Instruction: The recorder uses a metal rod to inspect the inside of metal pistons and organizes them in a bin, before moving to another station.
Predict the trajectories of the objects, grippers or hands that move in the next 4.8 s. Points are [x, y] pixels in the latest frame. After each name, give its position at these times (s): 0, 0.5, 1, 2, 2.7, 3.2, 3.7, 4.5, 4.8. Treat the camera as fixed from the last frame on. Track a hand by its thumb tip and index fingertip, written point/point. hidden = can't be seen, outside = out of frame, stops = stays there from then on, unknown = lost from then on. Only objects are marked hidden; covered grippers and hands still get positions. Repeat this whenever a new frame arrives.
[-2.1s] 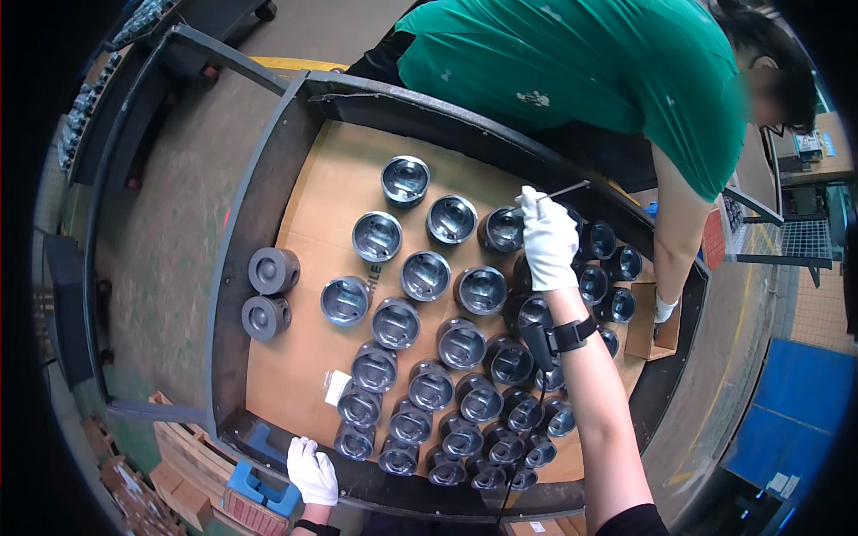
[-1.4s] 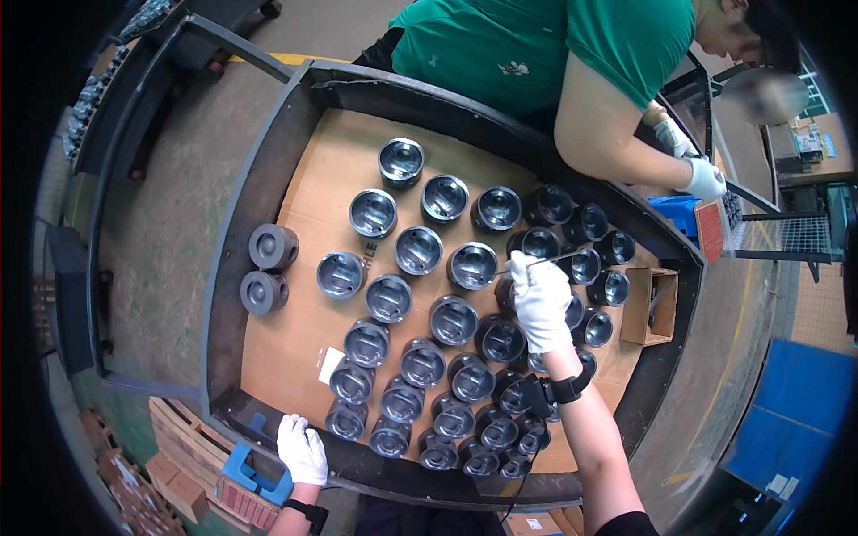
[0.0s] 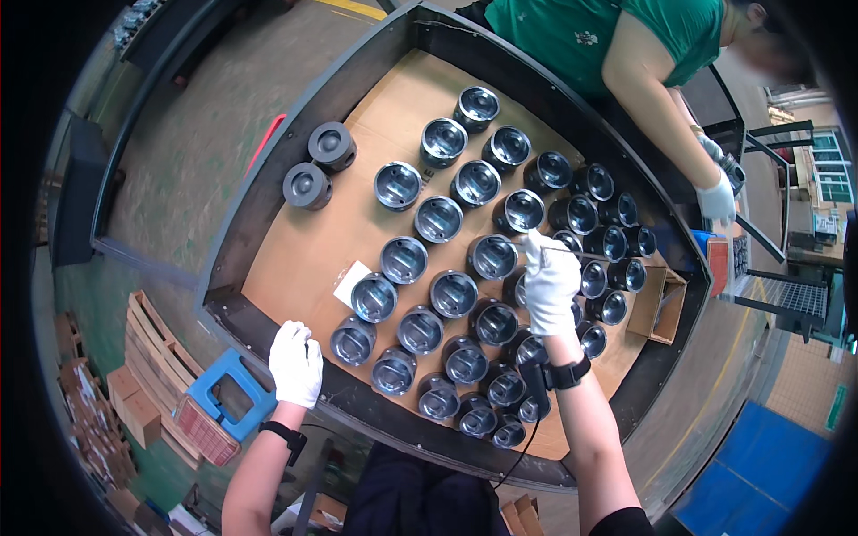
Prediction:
thin metal rod: [558, 251] [527, 312] [525, 306] [476, 359] [463, 326] [457, 320] [465, 417] [432, 387] [423, 391]
left hand: [311, 343]/[306, 333] [311, 340]/[307, 331] [314, 339]/[309, 333] [317, 336]/[314, 331] [321, 337]/[317, 331] [325, 337]/[319, 331] [324, 338]/[318, 330] [328, 337]/[324, 333] [301, 321]/[294, 315]
right hand: [526, 241]/[527, 239] [508, 302]/[505, 302] [489, 296]/[488, 296] [443, 347]/[443, 349] [435, 316]/[436, 313] [434, 315]/[436, 313] [428, 401]/[427, 401] [401, 367]/[408, 374] [388, 374]/[386, 374]

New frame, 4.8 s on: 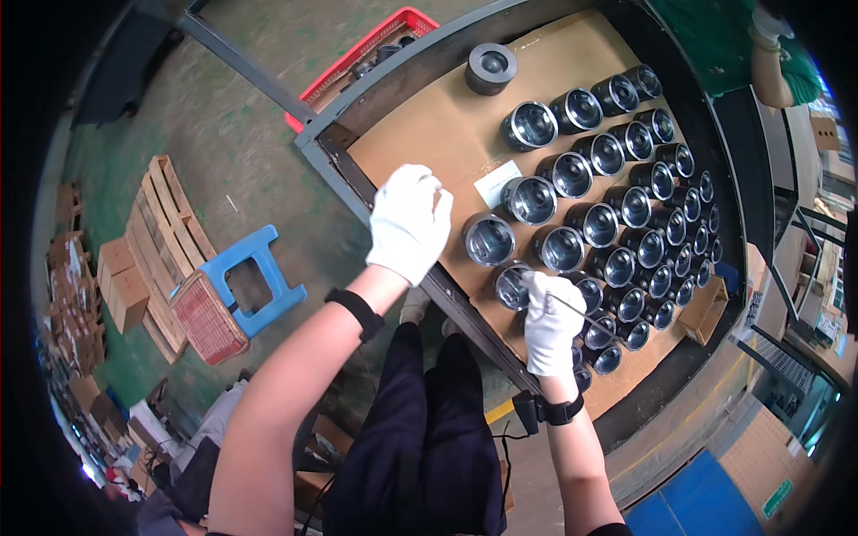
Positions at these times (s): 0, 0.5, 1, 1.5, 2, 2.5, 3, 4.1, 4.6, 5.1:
thin metal rod: [570, 307] [566, 278] [601, 254] [580, 246] [579, 223] [623, 227] [614, 198] [637, 169] [677, 174] [687, 159]
left hand: [445, 197]/[438, 188] [426, 176]/[417, 175] [425, 180]/[417, 179] [420, 183]/[413, 181] [419, 186]/[414, 187] [415, 186]/[410, 190] [413, 193]/[406, 195] [402, 209]/[400, 203] [395, 211]/[392, 203] [394, 213]/[392, 204]
right hand: [532, 282]/[531, 282] [522, 253]/[522, 252] [557, 230]/[553, 228] [550, 226]/[550, 230] [557, 199]/[558, 205] [597, 208]/[593, 208] [593, 174]/[594, 180] [622, 147]/[625, 149] [661, 156]/[658, 160] [666, 137]/[665, 142]

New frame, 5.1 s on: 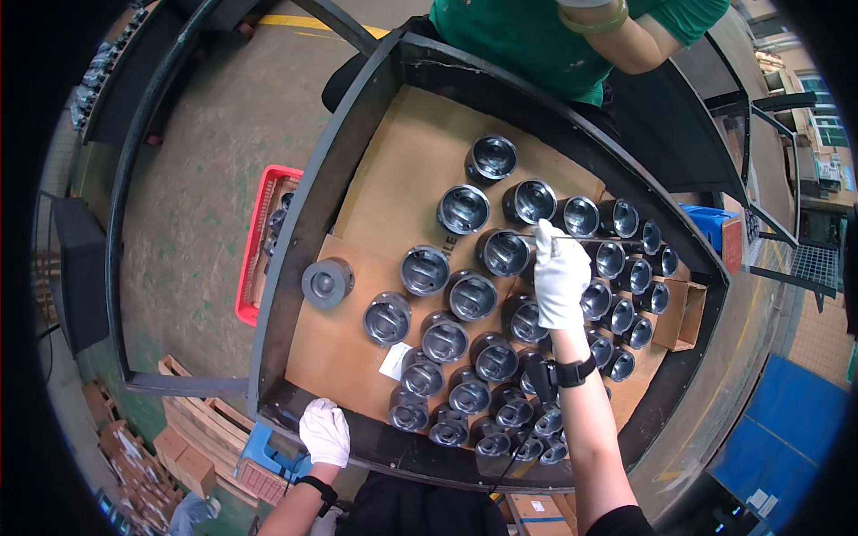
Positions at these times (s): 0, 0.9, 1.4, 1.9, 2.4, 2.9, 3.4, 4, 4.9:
thin metal rod: [571, 239] [611, 214] [607, 200] [603, 186] [599, 173] [591, 173] [588, 161] [553, 137] [577, 177]
right hand: [534, 229]/[538, 232] [593, 204]/[589, 204] [579, 217]/[580, 200] [578, 205]/[578, 194] [577, 165]/[578, 185] [566, 165]/[567, 181] [557, 158]/[559, 172] [522, 131]/[522, 143] [529, 182]/[529, 178]

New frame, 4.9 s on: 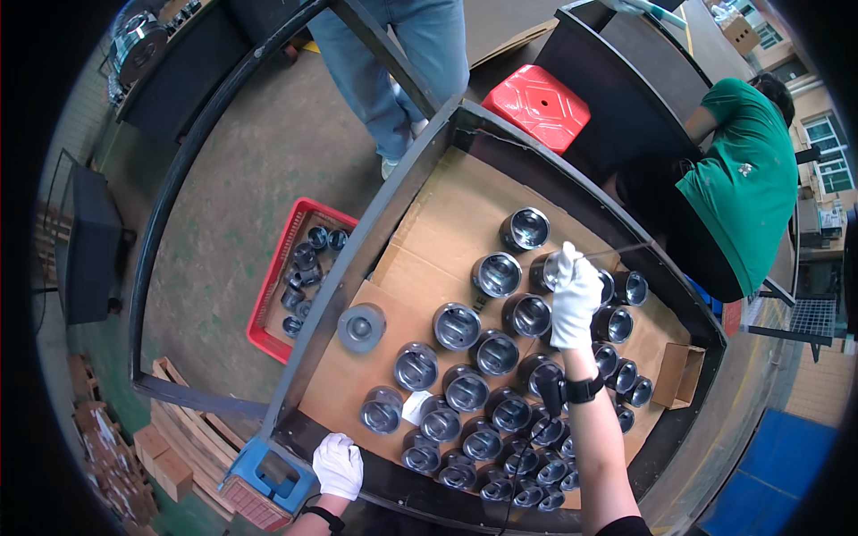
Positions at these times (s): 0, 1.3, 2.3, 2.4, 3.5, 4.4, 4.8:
thin metal rod: [601, 253] [538, 242] [506, 299] [504, 297] [465, 358] [430, 409] [420, 405]
right hand: [559, 255]/[559, 251] [514, 244]/[520, 249] [473, 304]/[478, 308] [470, 302]/[475, 305] [435, 356]/[440, 355] [405, 406]/[408, 403] [395, 405]/[391, 403]

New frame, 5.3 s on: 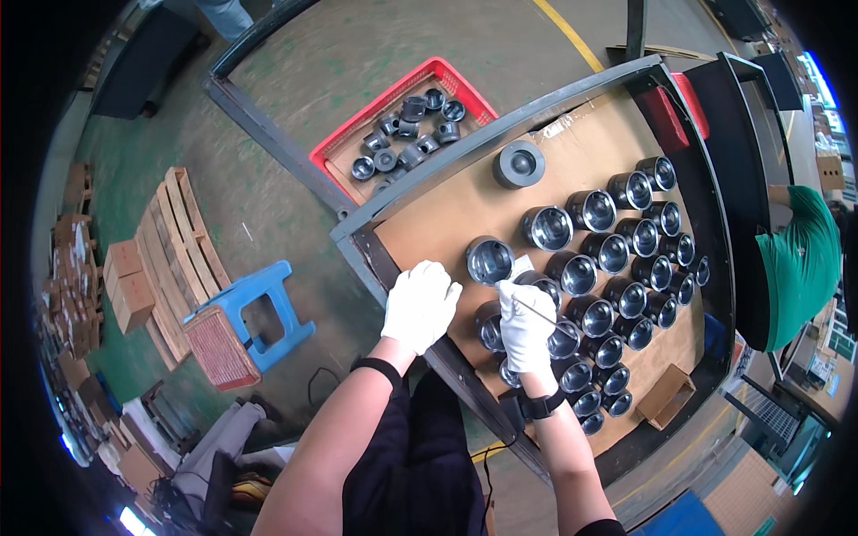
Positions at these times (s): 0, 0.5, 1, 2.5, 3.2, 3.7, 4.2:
thin metal rod: [534, 311] [508, 313] [591, 476] [646, 425] [651, 421] stops
left hand: [453, 288]/[444, 288] [449, 287]/[440, 287] [426, 265]/[425, 260] [363, 445]/[353, 437] [328, 442]/[328, 440] [310, 434]/[312, 433] [292, 436]/[290, 430]
right hand: [506, 291]/[503, 291] [492, 287]/[490, 296] [584, 431]/[582, 422] [617, 436]/[640, 431] [563, 433]/[576, 417] [570, 349]/[574, 337] [519, 182]/[503, 189]

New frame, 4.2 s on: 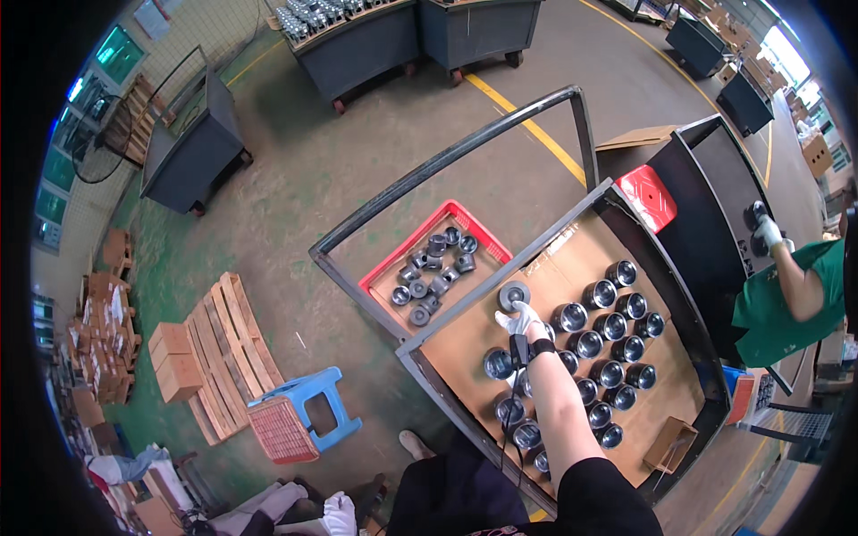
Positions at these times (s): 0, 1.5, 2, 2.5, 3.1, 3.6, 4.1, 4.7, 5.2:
thin metal rod: [666, 462] [666, 462] [666, 462] [666, 462] [666, 462] [666, 462] [664, 480] outside outside
gray metal piston: [513, 297] [348, 392] [330, 412] [390, 423] [432, 465] [500, 495] [550, 515] [516, 525] [471, 535]
left hand: [347, 497]/[345, 493] [245, 488]/[255, 469] [262, 470]/[269, 445] outside/[264, 529] outside/[422, 518] outside/[547, 519] outside/[604, 524] outside outside
right hand: [515, 301]/[505, 307] [311, 496]/[293, 450] [308, 522]/[258, 503] [313, 479]/[277, 450] [475, 512]/[436, 484] [623, 472]/[627, 470] [665, 483]/[663, 481] unknown

